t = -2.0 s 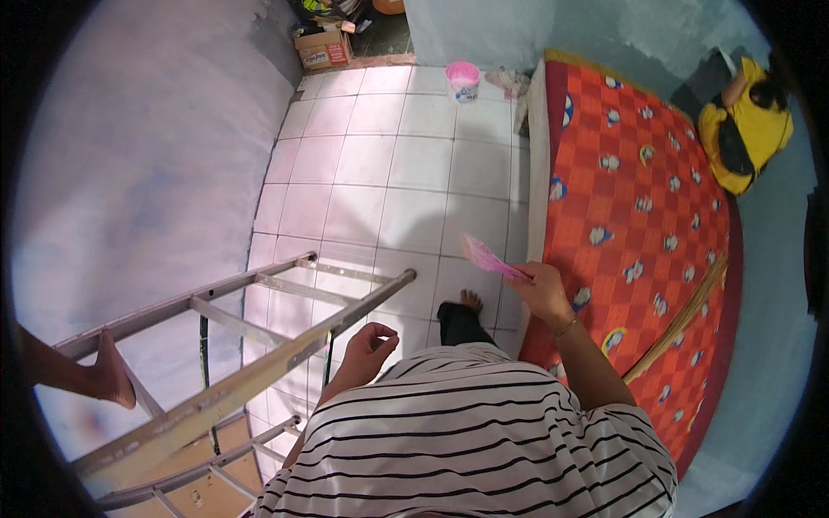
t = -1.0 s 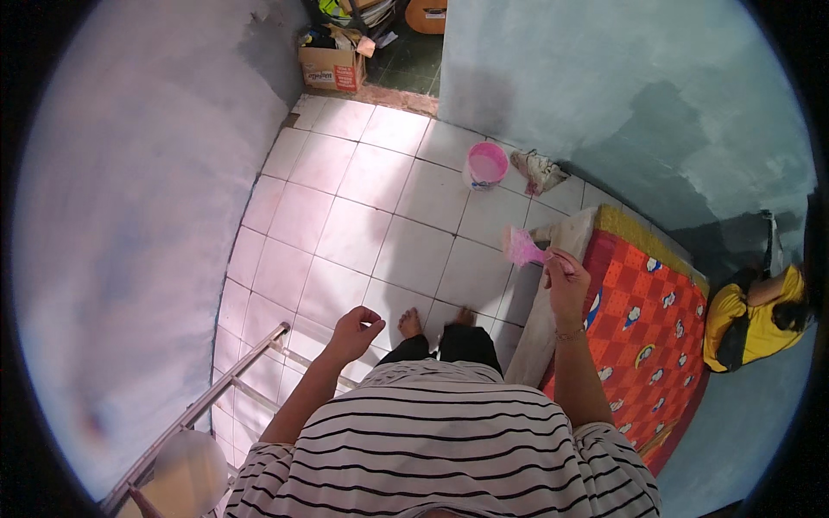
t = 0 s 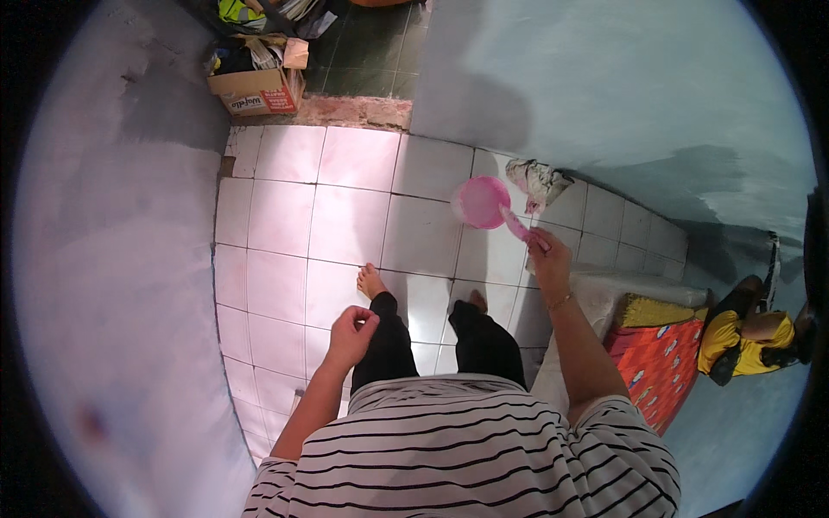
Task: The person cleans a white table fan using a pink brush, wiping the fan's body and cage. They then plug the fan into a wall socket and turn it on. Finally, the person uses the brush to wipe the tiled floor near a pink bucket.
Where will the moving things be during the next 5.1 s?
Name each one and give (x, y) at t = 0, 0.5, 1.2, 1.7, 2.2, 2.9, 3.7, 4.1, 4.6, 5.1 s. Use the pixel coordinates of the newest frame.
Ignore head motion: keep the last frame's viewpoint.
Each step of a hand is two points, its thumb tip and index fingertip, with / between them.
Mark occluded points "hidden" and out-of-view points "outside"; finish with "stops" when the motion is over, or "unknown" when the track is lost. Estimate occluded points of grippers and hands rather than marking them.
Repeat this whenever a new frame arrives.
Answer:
pink paintbrush: (517, 227) (494, 207) (481, 201) (509, 199) (505, 206) (503, 205) (476, 149) (479, 144) (461, 143) (485, 132)
left hand: (379, 320)/(374, 319) (442, 297)/(435, 296) (408, 198)/(404, 194) (384, 182)/(378, 179) (408, 167)/(403, 164) (374, 192)/(367, 181) (355, 215)/(342, 197) (363, 237)/(350, 197) stops
right hand: (529, 239)/(532, 233) (500, 211)/(501, 206) (487, 207)/(487, 201) (533, 190)/(528, 194) (527, 205)/(524, 203) (509, 223)/(510, 216) (489, 166)/(486, 159) (490, 152)/(488, 145) (469, 151)/(466, 146) (482, 159)/(479, 150)

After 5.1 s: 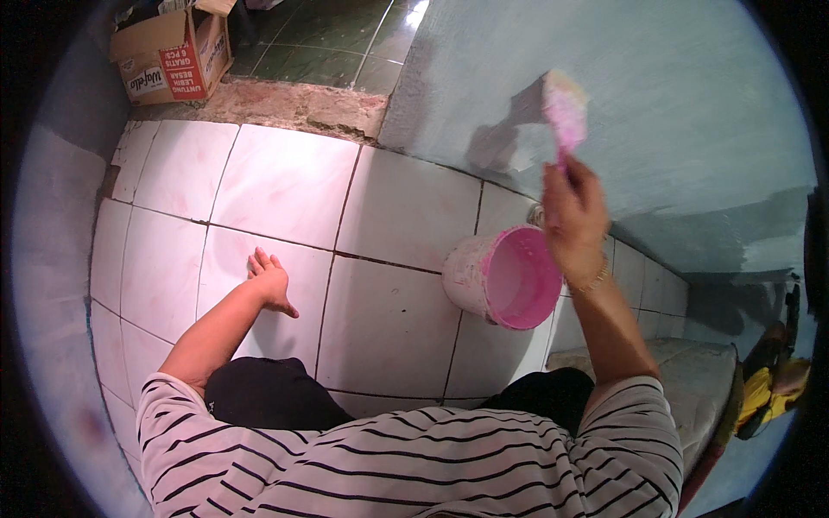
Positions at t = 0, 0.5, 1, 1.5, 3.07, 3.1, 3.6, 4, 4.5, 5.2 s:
pink paintbrush: (566, 128) (478, 165) (587, 81) (502, 125) (506, 183) (511, 184) (509, 189) (594, 161) (559, 163) (497, 174)
right hand: (551, 188)/(550, 167) (493, 184)/(486, 175) (571, 152)/(567, 126) (526, 154)/(513, 137) (525, 191)/(526, 188) (531, 190)/(533, 188) (537, 198)/(536, 188) (612, 211)/(606, 187) (578, 206)/(573, 189) (533, 193)/(530, 185)

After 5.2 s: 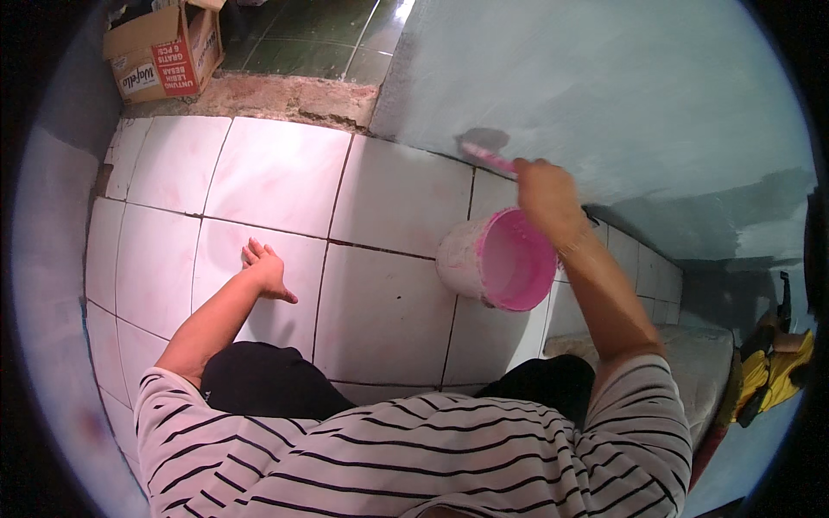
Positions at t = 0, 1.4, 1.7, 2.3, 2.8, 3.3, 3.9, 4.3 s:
pink paintbrush: (494, 159) (620, 82) (647, 63) (619, 30) (455, 121) (551, 19) (462, 169) (503, 126)
right hand: (529, 178)/(525, 170) (647, 122)/(646, 104) (622, 127)/(644, 93) (653, 86)/(650, 61) (443, 170)/(454, 144) (584, 71)/(586, 48) (491, 190)/(488, 167) unknown

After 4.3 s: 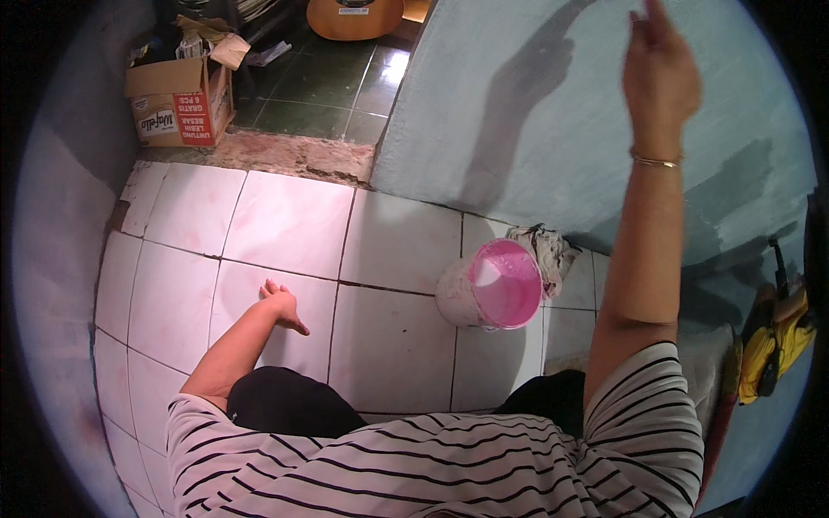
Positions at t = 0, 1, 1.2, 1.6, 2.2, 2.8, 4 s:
pink paintbrush: (478, 169) (578, 25) (550, 77) outside outside hidden (542, 72)
right hand: (633, 32)/(647, 14) (594, 88)/(592, 51) (599, 115)/(587, 84) (626, 40)/(624, 9) outside (733, 27)/(715, 12) (546, 127)/(553, 89)

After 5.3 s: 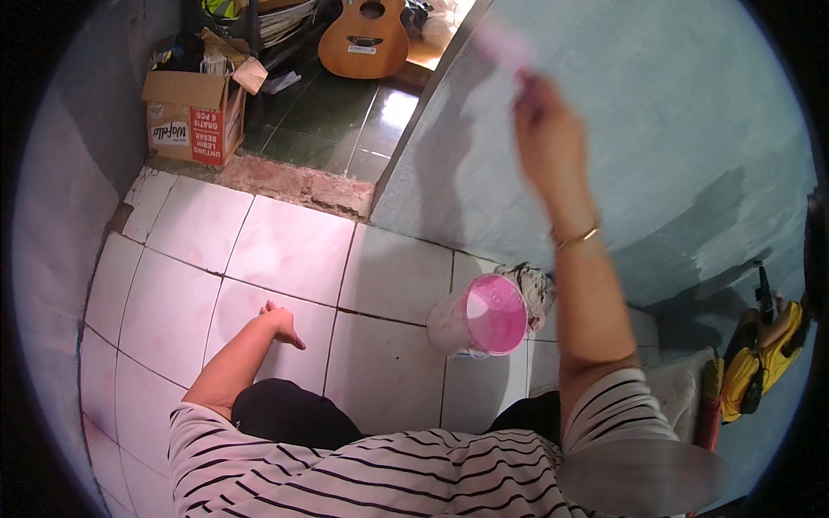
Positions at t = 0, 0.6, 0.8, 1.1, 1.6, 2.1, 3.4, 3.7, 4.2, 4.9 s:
pink paintbrush: (513, 56) (420, 248) (423, 182) (396, 232) (412, 234) (420, 240) (458, 113) (476, 103) (527, 116) (489, 194)
left hand: (305, 352)/(279, 310) (309, 354)/(288, 304) (310, 356)/(284, 300) (314, 363)/(294, 297) stops
right hand: (522, 108)/(525, 88) (425, 257)/(426, 245) (432, 210)/(433, 201) (410, 240)/(410, 238) (422, 243)/(426, 239) (433, 245)/(436, 242) (474, 163)/(474, 140) (464, 158)/(477, 125) (539, 165)/(541, 148) (508, 208)/(511, 200)

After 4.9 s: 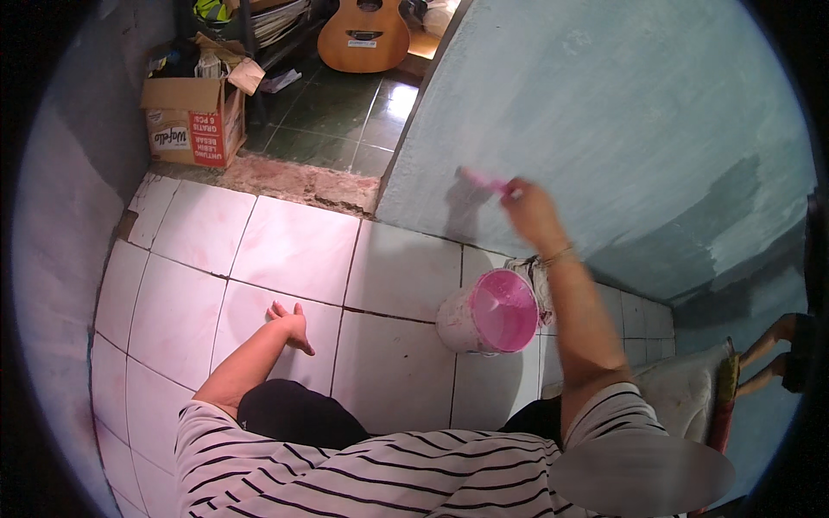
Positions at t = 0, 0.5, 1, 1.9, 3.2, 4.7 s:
pink paintbrush: (491, 184) (533, 160) (632, 71) (603, 12) (430, 221) (517, 239)
right hand: (511, 198)/(514, 189) (523, 203)/(532, 183) (624, 110)/(625, 103) (572, 29)/(585, 21) (440, 225)/(441, 221) (526, 244)/(524, 243)

